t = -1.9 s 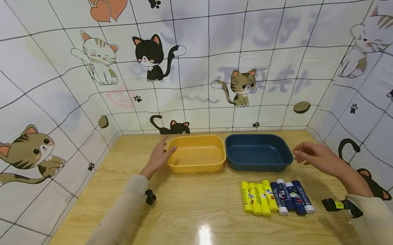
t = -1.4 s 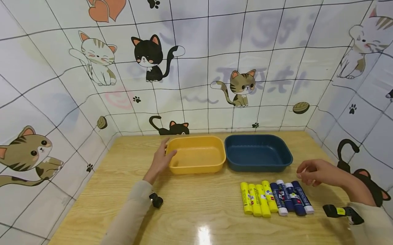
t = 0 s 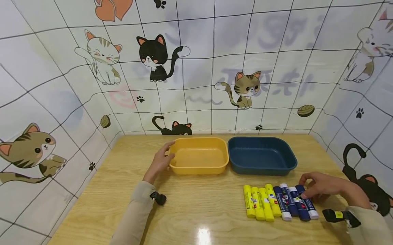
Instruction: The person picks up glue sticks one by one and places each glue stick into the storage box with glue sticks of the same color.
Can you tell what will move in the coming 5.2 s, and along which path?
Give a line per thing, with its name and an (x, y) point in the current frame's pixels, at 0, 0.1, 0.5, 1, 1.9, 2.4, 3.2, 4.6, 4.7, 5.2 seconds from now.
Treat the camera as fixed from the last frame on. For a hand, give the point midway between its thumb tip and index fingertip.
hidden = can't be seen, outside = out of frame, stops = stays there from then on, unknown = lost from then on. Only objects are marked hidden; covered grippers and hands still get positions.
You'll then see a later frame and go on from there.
dark blue glue stick: (308, 202) (308, 202) (309, 200) (307, 197) (314, 182) (316, 176) (313, 162) (285, 144) (285, 145) (281, 147)
right hand: (303, 190) (304, 191) (304, 189) (304, 188) (311, 175) (314, 168) (312, 153) (283, 138) (282, 138) (279, 140)

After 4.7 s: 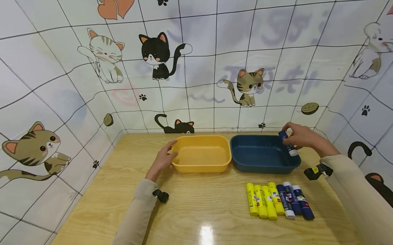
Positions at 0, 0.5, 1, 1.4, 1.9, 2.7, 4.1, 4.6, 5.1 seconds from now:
dark blue glue stick: (288, 144) (284, 145) (284, 154) (283, 158) stops
right hand: (286, 137) (282, 138) (281, 145) (280, 148) (280, 154) (281, 148) (292, 168) (302, 181) (298, 189)

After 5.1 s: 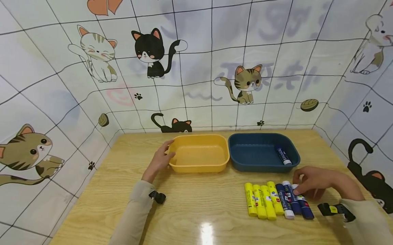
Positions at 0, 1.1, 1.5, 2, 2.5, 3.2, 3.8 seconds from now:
dark blue glue stick: (303, 203) (307, 195) (308, 193) (308, 186) (313, 173) (313, 164) (311, 154)
right hand: (297, 189) (300, 186) (302, 185) (303, 178) (309, 167) (313, 157) (312, 147)

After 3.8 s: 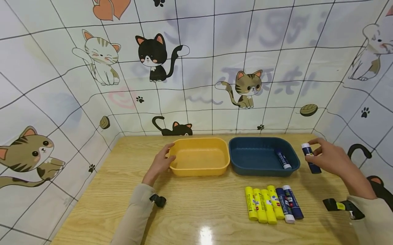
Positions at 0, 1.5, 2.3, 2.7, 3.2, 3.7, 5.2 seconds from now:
dark blue glue stick: (311, 158) (274, 153) (276, 158) stops
right hand: (312, 150) (271, 148) (274, 151) (273, 152) (278, 146) (280, 150) (288, 192)

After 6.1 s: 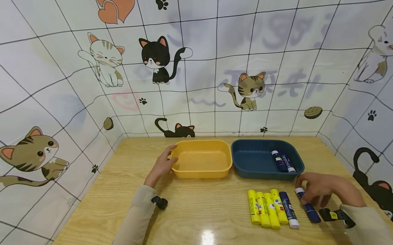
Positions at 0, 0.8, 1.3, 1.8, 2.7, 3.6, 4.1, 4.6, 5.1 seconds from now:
dark blue glue stick: (308, 206) (311, 200) (315, 192) (320, 182) (304, 154) (274, 152) (271, 157) (273, 159) (272, 161)
right hand: (300, 195) (303, 192) (308, 184) (314, 175) (300, 148) (269, 146) (268, 151) (270, 152) (270, 154)

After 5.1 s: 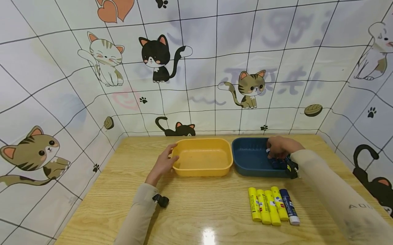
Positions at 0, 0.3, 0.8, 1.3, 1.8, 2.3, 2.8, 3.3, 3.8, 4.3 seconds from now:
dark blue glue stick: (289, 207) (289, 207) (289, 207) (289, 207) (289, 207) (289, 207) (290, 207) (294, 207) (296, 207) (301, 203)
right hand: (270, 152) (270, 152) (271, 149) (273, 152) (278, 169) (278, 184) (281, 194) (289, 195) (291, 195) (296, 193)

